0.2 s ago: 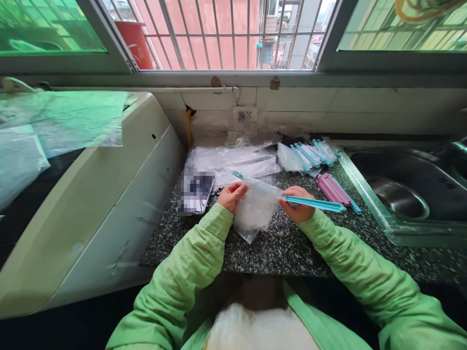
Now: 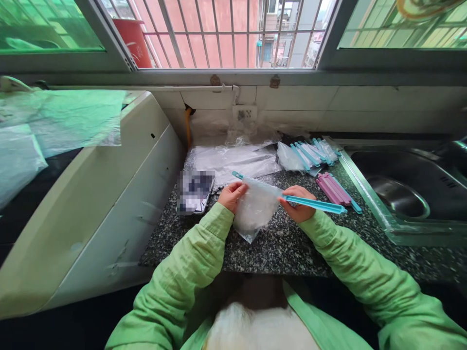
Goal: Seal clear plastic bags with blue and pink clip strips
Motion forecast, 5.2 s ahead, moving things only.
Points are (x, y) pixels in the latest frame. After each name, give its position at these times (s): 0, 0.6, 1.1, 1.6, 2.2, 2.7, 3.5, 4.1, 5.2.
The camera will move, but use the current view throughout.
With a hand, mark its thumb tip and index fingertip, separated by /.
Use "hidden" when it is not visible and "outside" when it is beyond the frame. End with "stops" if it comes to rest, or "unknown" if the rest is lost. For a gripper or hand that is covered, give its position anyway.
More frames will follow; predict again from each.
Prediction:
large clear plastic bag: (256, 208) (255, 209) (256, 208) (257, 209) (256, 210) (257, 211) (257, 213) (256, 225) (259, 227)
blue sealing clip: (283, 197) (280, 197) (279, 195) (265, 189) (259, 186) (255, 187) (256, 189) (261, 199) (261, 198)
left hand: (249, 185)/(246, 186) (247, 185)/(244, 185) (248, 184)/(244, 187) (249, 186)/(245, 188) (250, 188)/(248, 189) (252, 190)/(249, 191) (251, 186)/(247, 192) (259, 196)/(254, 200) (260, 193)/(250, 202)
right hand: (279, 197)/(281, 195) (278, 199)/(280, 194) (285, 198)/(284, 195) (282, 200)/(283, 194) (278, 197)/(272, 188) (277, 196)/(269, 188) (275, 197)/(268, 191) (268, 204)/(268, 201) (269, 204)/(270, 206)

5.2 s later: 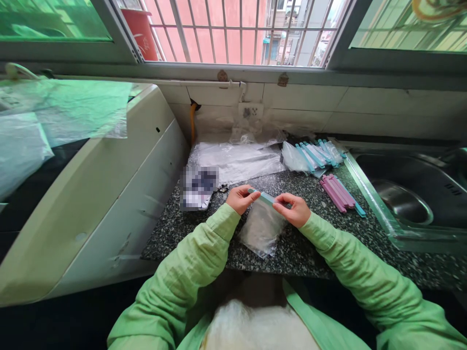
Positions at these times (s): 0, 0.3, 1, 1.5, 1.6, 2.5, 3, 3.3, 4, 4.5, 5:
large clear plastic bag: (262, 226) (263, 225) (270, 214) (267, 225) (267, 225) (265, 216) (266, 211) (283, 190) (309, 158) (300, 159) (300, 158)
blue sealing clip: (266, 197) (266, 197) (276, 189) (267, 196) (267, 196) (271, 195) (268, 190) (286, 168) (323, 147) (326, 152) hidden
left hand: (265, 192)/(254, 200) (265, 192)/(255, 199) (271, 207)/(264, 210) (264, 194)/(258, 195) (264, 193)/(258, 194) (257, 186)/(250, 192) (254, 185)/(249, 191) (282, 194)/(274, 194) (299, 155)/(298, 159) (284, 158)/(282, 160) (216, 147)/(216, 148)
right hand: (273, 204)/(274, 206) (273, 203)/(274, 205) (281, 195)/(282, 197) (275, 202)/(276, 203) (275, 203)/(276, 204) (284, 194)/(285, 197) (283, 199)/(283, 194) (304, 182)/(304, 179) (330, 154)/(333, 154) (324, 156)/(329, 155) (254, 148)/(256, 146)

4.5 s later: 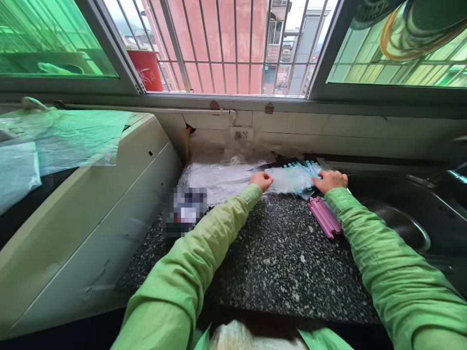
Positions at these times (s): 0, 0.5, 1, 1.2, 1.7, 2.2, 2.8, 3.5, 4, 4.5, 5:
small clear plastic bag: hidden hidden (218, 171) (219, 171) (238, 189) (252, 228) (253, 226) (252, 218) (250, 220) (254, 217) (250, 227)
left hand: (272, 180)/(270, 182) (207, 168)/(208, 169) (213, 166)/(214, 168) (214, 165)/(215, 168) (230, 182)/(232, 184) (247, 217)/(247, 220) (244, 218)/(245, 223) (239, 212)/(237, 217) (242, 213)/(240, 220) (241, 214)/(241, 217) (244, 217)/(242, 217)
right hand: (312, 178)/(318, 176) (243, 170)/(245, 168) (223, 168)/(224, 170) (224, 166)/(225, 169) (245, 189)/(246, 192) (257, 232)/(260, 235) (263, 220)/(264, 225) (266, 218)/(267, 223) (261, 235)/(255, 237) (270, 214)/(269, 215) (264, 224)/(266, 229)

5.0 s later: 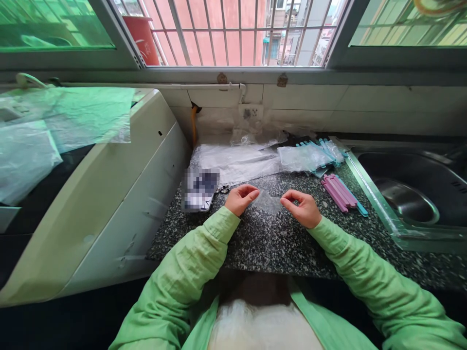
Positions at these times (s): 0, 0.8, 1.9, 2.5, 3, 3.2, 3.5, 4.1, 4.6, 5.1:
small clear plastic bag: (268, 202) (264, 205) (275, 203) (273, 213) (271, 215) stops
left hand: (262, 192)/(258, 193) (259, 190)/(254, 194) (269, 197)/(263, 200) (271, 203)/(263, 206) stops
right hand: (281, 199)/(282, 203) (279, 201)/(281, 207) (282, 193)/(283, 197) (274, 202)/(275, 204) stops

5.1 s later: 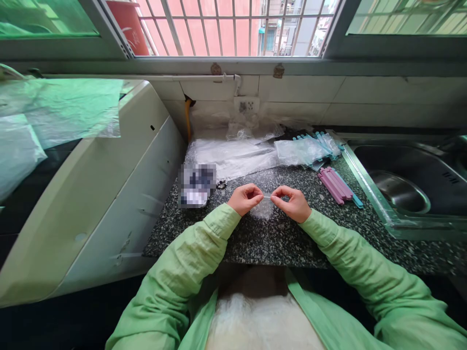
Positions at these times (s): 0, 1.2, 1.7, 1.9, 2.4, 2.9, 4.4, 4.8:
small clear plastic bag: (266, 206) (267, 206) (267, 205) (268, 205) (267, 204) (266, 204) (266, 204) (258, 196)
left hand: (268, 197)/(261, 198) (270, 198)/(263, 197) (271, 198)/(264, 198) (272, 198)/(264, 198) (269, 196)/(262, 197) (270, 197)/(263, 198) (269, 197)/(261, 198) (260, 188)/(253, 190)
right hand: (271, 196)/(272, 200) (271, 196)/(273, 200) (270, 197)/(271, 200) (271, 197)/(272, 201) (271, 196)/(273, 199) (271, 197)/(272, 200) (272, 194)/(273, 198) (323, 173)/(329, 174)

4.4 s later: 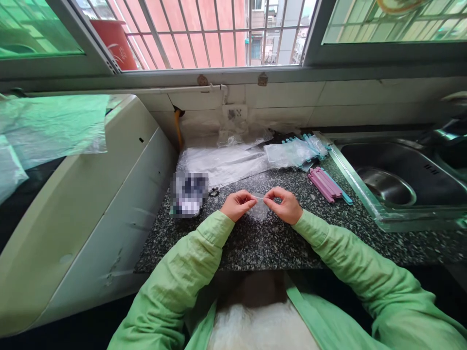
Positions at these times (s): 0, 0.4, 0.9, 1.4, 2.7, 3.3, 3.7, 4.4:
small clear plastic bag: (258, 208) (250, 201) (247, 200) (246, 202) (250, 210) (252, 212) stops
pink sealing clip: hidden (318, 179) (317, 179) (298, 171) (257, 197) stops
left hand: (260, 202)/(254, 203) (251, 193)/(245, 196) (248, 189)/(241, 194) (248, 190)/(244, 193) (242, 184)/(251, 200) (243, 184)/(250, 200) (244, 181)/(249, 198) (244, 181)/(250, 196)
right hand: (264, 199)/(265, 202) (313, 173)/(319, 174) (312, 180)/(319, 180) (296, 176)/(300, 176) (258, 199)/(260, 200) (258, 201)/(261, 201) (258, 201)/(261, 201) (261, 199)/(261, 198)

